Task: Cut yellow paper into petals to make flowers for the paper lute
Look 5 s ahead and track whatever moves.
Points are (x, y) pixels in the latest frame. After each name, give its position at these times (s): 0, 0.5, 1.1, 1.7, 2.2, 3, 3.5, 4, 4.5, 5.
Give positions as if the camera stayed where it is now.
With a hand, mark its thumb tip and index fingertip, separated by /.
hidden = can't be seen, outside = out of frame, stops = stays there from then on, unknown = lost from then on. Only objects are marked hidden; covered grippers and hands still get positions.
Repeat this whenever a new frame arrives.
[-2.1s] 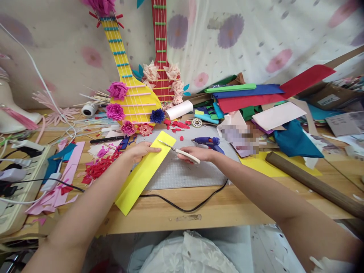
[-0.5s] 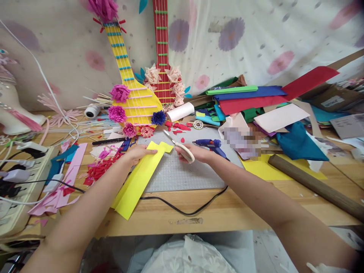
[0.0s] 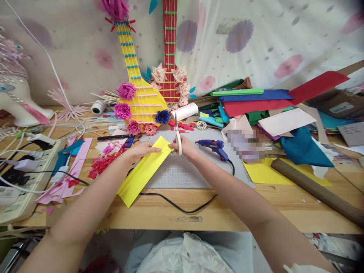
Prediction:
white-handled scissors: (178, 136) (187, 151) (183, 153) (181, 152) (180, 152) (175, 150) (177, 152) (176, 142) (178, 135) (189, 150)
long folded yellow paper strip: (144, 171) (145, 163) (148, 167) (147, 167) (147, 167) (146, 168) (148, 171) (142, 171) (151, 163) (150, 156)
left hand: (164, 151)/(163, 152) (161, 145)/(159, 146) (166, 149)/(163, 150) (164, 149)/(163, 150) (163, 148)/(162, 150) (163, 149)/(163, 151) (167, 151)/(166, 152) (163, 148)/(161, 149) (165, 148)/(164, 150) (164, 141)/(162, 142)
right hand: (165, 146)/(174, 142) (184, 157)/(193, 160) (180, 158)/(187, 163) (177, 157)/(185, 160) (176, 158)/(184, 159) (171, 156)/(179, 158) (172, 157)/(181, 158) (170, 151)/(176, 153) (167, 145)/(176, 140) (186, 156)/(193, 159)

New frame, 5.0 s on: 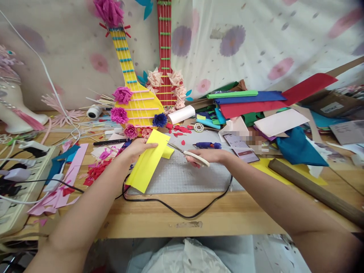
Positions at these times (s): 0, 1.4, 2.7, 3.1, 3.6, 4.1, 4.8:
white-handled scissors: (187, 153) (180, 154) (177, 153) (176, 152) (175, 153) (178, 149) (183, 149)
long folded yellow paper strip: (147, 161) (148, 165) (149, 168) (150, 169) (149, 170) (126, 164) (106, 152)
left hand: (161, 146)/(160, 146) (162, 150)/(161, 152) (162, 152)/(162, 153) (164, 153)/(165, 154) (164, 153)/(164, 155) (140, 144)/(139, 144) (118, 147)/(121, 144)
right hand: (184, 160)/(191, 162) (177, 159)/(185, 160) (175, 159)/(182, 160) (172, 158)/(178, 159) (171, 159)/(179, 159) (172, 154)/(180, 155) (179, 152)/(183, 154)

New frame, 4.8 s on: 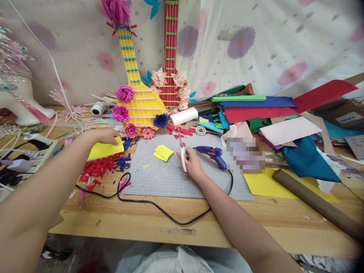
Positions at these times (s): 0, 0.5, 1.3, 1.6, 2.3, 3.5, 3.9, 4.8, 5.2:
white-handled scissors: (183, 152) (183, 152) (185, 151) (187, 149) (187, 149) (200, 166) (293, 195) (229, 146) (229, 151)
small folded yellow paper piece: (164, 152) (164, 152) (164, 151) (170, 153) (168, 147) (165, 145) (170, 147) (168, 144) (170, 146)
blue hot glue gun: (212, 153) (212, 153) (212, 153) (212, 153) (212, 153) (212, 153) (212, 153) (219, 143) (217, 144)
left hand: (117, 146)/(120, 142) (153, 139)/(154, 137) (168, 152)/(160, 140) (174, 153)/(168, 144) (172, 153)/(172, 146) (168, 150)/(167, 143) (173, 151)/(172, 145) (171, 148)/(171, 141) (173, 150)/(173, 144)
right hand: (178, 154)/(181, 157) (178, 154)/(183, 157) (176, 155)/(182, 154) (172, 159)/(181, 154) (179, 153)/(184, 156) (199, 178)/(203, 173) (264, 198)/(259, 188) (224, 150)/(231, 149) (226, 154)/(232, 156)

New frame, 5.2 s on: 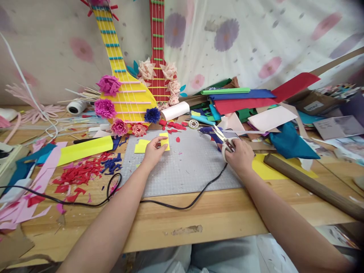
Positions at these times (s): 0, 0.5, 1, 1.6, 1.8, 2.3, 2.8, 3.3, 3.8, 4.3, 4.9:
white-handled scissors: (224, 141) (192, 149) (197, 154) (194, 154) (195, 154) (194, 154) (194, 154) (199, 140) (190, 135) (195, 133) (195, 133)
small folded yellow paper piece: (164, 141) (165, 141) (172, 145) (174, 147) (174, 147) (174, 147) (174, 147) (171, 144) (175, 146) (182, 140) (180, 141)
left hand: (168, 145)/(168, 139) (169, 145)/(168, 138) (174, 152)/(174, 140) (177, 155)/(178, 143) (177, 155)/(178, 143) (176, 155)/(178, 143) (176, 155)/(178, 143) (174, 152)/(174, 139) (177, 156)/(178, 143) (171, 153)/(171, 138) (170, 151)/(171, 139)
right hand: (221, 145)/(227, 146) (189, 158)/(196, 152) (197, 165)/(202, 162) (193, 164)/(198, 161) (194, 164)/(199, 162) (193, 163)/(199, 161) (193, 162)/(202, 160) (195, 148)/(202, 150) (178, 147)/(185, 142) (182, 142)/(190, 140) (181, 143)/(189, 140)

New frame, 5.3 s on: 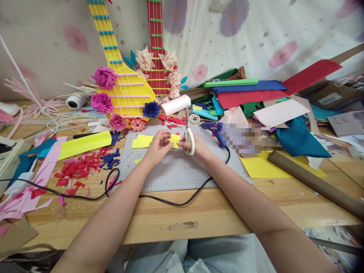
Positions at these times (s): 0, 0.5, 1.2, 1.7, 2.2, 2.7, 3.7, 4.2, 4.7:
white-handled scissors: (188, 132) (187, 132) (195, 148) (192, 149) (192, 149) (192, 149) (191, 148) (188, 132) (190, 132)
small folded yellow paper piece: (175, 140) (171, 142) (168, 142) (171, 143) (170, 143) (170, 143) (170, 143) (162, 137) (169, 140)
left hand: (174, 143)/(171, 134) (172, 144)/(172, 139) (170, 146)/(169, 139) (172, 148)/(172, 141) (172, 147)/(172, 140) (172, 147)/(172, 139) (172, 147)/(172, 139) (165, 142)/(163, 133) (169, 148)/(170, 139)
right hand: (176, 143)/(183, 141) (180, 142)/(185, 142) (195, 159)/(198, 155) (193, 161)/(197, 157) (193, 160)/(197, 157) (191, 157)/(197, 156) (189, 156)/(198, 155) (182, 142)/(188, 139) (184, 138)/(189, 138)

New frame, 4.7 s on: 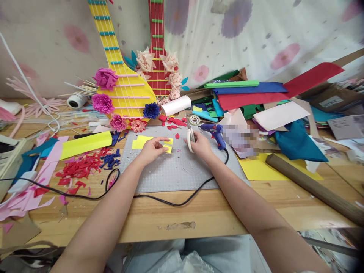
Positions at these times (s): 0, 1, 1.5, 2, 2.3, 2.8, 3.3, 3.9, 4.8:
white-handled scissors: (189, 133) (171, 133) (176, 128) (171, 130) (174, 127) (168, 127) (154, 138) (136, 152) (134, 154)
small folded yellow paper piece: (168, 142) (158, 141) (158, 141) (158, 142) (159, 137) (152, 138) (123, 136) (120, 142) (116, 147)
left hand: (169, 149)/(170, 141) (159, 142)/(155, 133) (159, 141)/(152, 134) (163, 144)/(155, 135) (162, 138)/(155, 135) (154, 139)/(145, 140) (125, 138)/(120, 139) (123, 144)/(118, 145) (118, 149)/(114, 147)
right hand: (184, 140)/(188, 139) (169, 148)/(172, 142) (174, 143)/(179, 137) (162, 143)/(169, 137) (161, 135)/(170, 133) (154, 134)/(163, 133) unknown

